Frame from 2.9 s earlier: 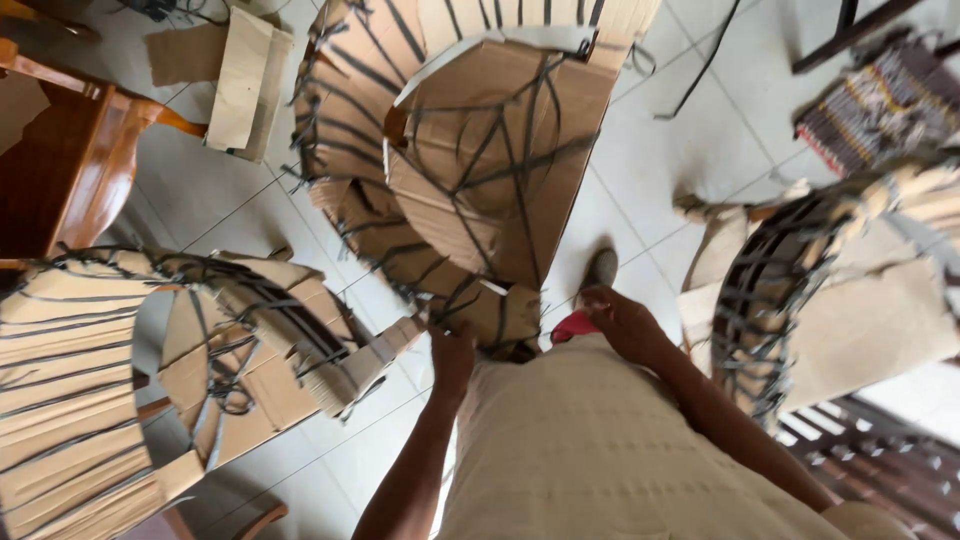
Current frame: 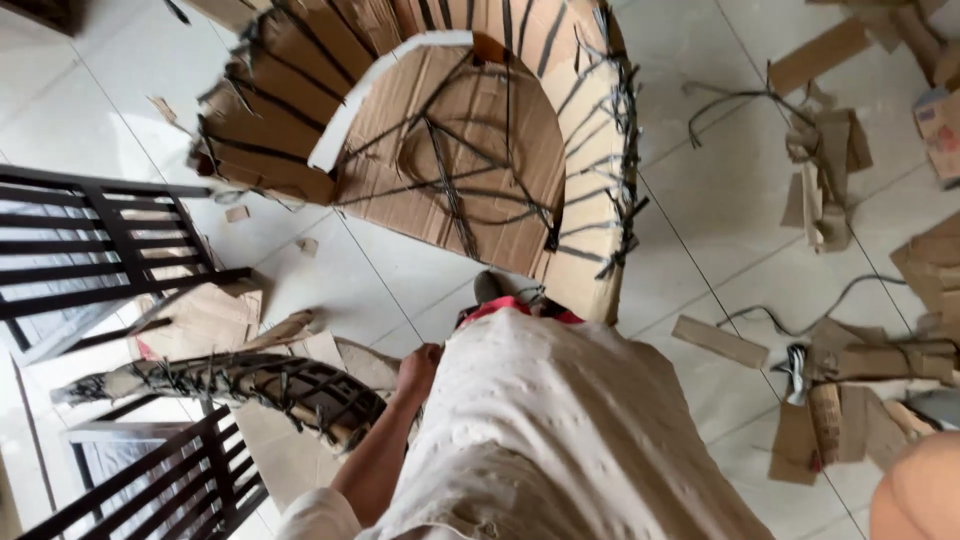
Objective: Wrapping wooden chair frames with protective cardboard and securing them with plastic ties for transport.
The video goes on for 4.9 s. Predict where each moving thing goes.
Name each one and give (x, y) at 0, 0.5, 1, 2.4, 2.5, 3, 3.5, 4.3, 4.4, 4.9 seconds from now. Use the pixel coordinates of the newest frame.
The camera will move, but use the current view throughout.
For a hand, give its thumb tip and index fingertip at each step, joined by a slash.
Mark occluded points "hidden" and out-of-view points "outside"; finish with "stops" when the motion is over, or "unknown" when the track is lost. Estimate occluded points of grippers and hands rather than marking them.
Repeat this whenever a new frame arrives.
black plastic tie strip: hidden hidden hidden (452, 66) (452, 72) (450, 74) (425, 93) (628, 106) (643, 95) (519, 183)
left hand: (444, 346)/(439, 345) (431, 340)/(424, 336) (500, 339)/(496, 338) (567, 253)/(562, 260) (563, 254)/(558, 262) (566, 258)/(557, 265) (577, 256)/(570, 264) (635, 146)/(638, 154) (631, 155)/(641, 166) (515, 186)/(516, 188)

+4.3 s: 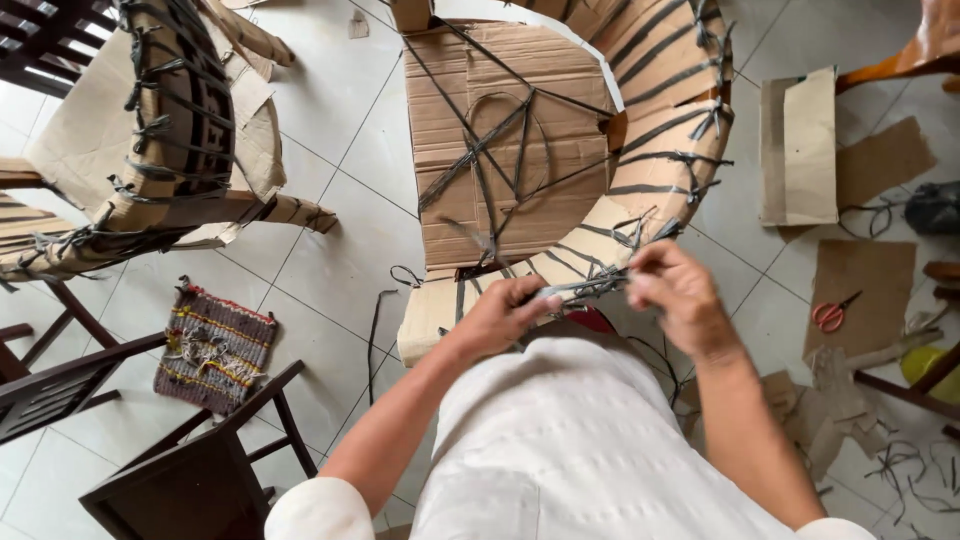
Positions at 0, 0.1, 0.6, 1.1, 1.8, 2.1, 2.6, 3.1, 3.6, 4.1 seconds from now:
black plastic tie strip: (588, 283) (602, 292) (498, 215) (547, 254) (540, 237) (536, 230) (575, 234) (653, 282) (682, 265) (681, 255)
left hand: (556, 305)/(552, 311) (546, 306)/(541, 319) (494, 212)/(492, 213) (551, 239)/(552, 241) (514, 242)/(510, 243) (530, 229)/(525, 233) (567, 227)/(561, 243) (645, 254)/(655, 244) (669, 271)/(663, 267) (665, 256)/(658, 258)
right hand: (634, 281)/(629, 262) (672, 279)/(670, 261) (714, 291)/(710, 286) (673, 326)/(666, 329) (570, 284)/(563, 269) (605, 292)/(596, 299) (669, 316)/(660, 322) (678, 295)/(670, 305) (710, 263)/(703, 283) (706, 261)/(690, 264)

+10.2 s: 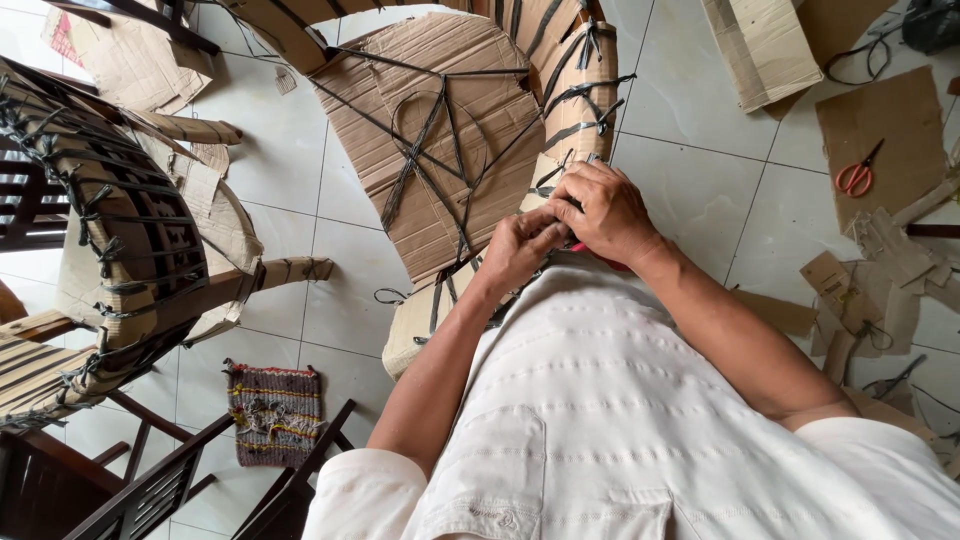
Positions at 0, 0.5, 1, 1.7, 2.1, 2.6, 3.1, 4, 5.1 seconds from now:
black plastic tie strip: (561, 219) (572, 198) (568, 207) (551, 202) (553, 210) (556, 206) (559, 227) (593, 229) (557, 213)
left hand: (570, 225)/(574, 227) (562, 200)/(557, 211) (560, 196)/(560, 209) (544, 190)/(549, 215) (546, 188)/(541, 192) (549, 216)/(546, 216) (538, 224)/(543, 225) (560, 204)/(562, 210) (503, 181)/(511, 179)
right hand: (544, 201)/(557, 202) (588, 196)/(592, 201) (574, 220)/(576, 181) (561, 219)/(557, 218) (562, 213)/(552, 213) (564, 211)/(558, 214) (580, 224)/(579, 234) (633, 239)/(629, 247) (600, 224)/(599, 238)

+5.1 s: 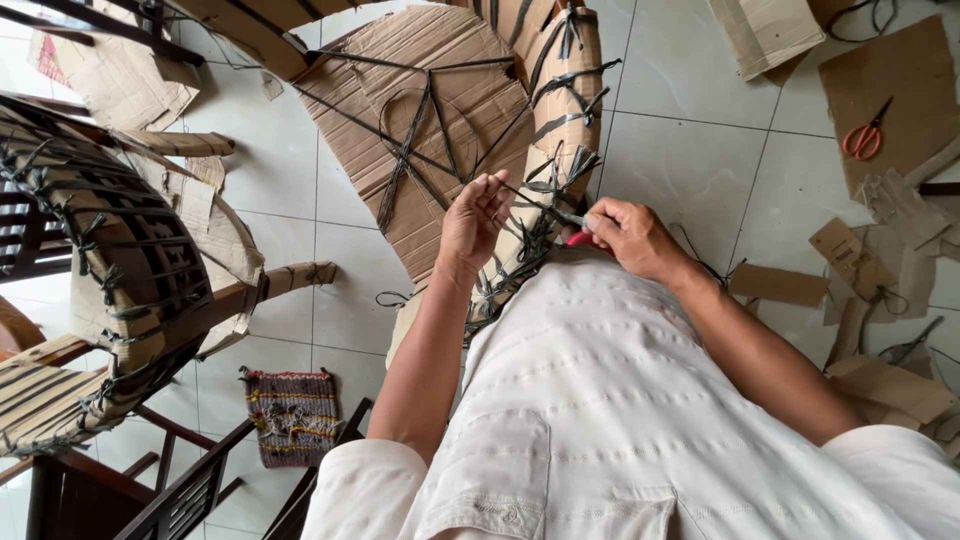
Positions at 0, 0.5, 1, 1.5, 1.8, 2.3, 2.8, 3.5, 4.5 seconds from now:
black plastic tie strip: (546, 208) (557, 214) (571, 224) (563, 204) (573, 200) (559, 219) (561, 194) stops
left hand: (489, 180)/(497, 176) (476, 192)/(491, 194) (553, 197)/(555, 193) (568, 216)/(552, 226) (559, 198)/(562, 221) (560, 216)/(555, 205) (544, 196)/(541, 203) (536, 175)/(542, 198) (550, 209)/(554, 194)
right hand: (591, 217)/(591, 230) (617, 229)/(613, 242) (613, 231)/(611, 243) (565, 192)/(574, 195) (587, 190)/(588, 203) (582, 235)/(577, 241) (579, 186)/(574, 192) (577, 184)/(572, 192) (574, 176)/(562, 182)

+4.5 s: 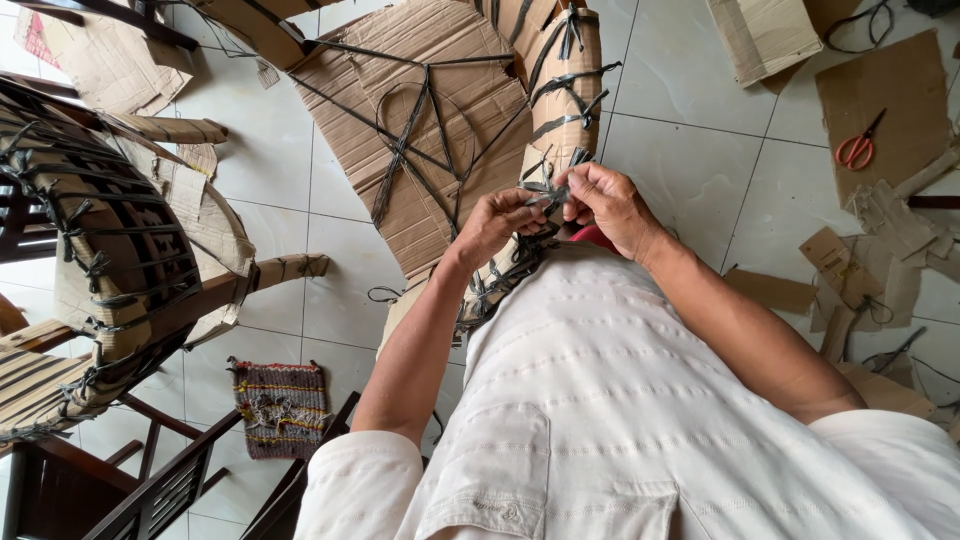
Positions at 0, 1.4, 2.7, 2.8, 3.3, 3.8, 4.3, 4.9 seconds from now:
black plastic tie strip: (552, 199) (562, 218) (564, 212) (565, 211) (566, 205) (542, 220) stops
left hand: (543, 210)/(548, 195) (521, 183)/(532, 213) (517, 228)/(513, 243) (521, 204)/(526, 217) (530, 198)/(536, 187) (524, 227)/(520, 227) (534, 218)/(530, 227) (552, 227)/(551, 216)
right hand: (567, 178)/(556, 183) (608, 208)/(603, 221) (607, 193)/(603, 206) (606, 196)/(602, 208) (602, 189)/(596, 201) (566, 220)/(570, 215) (570, 222)/(574, 226) (552, 212)/(556, 213)

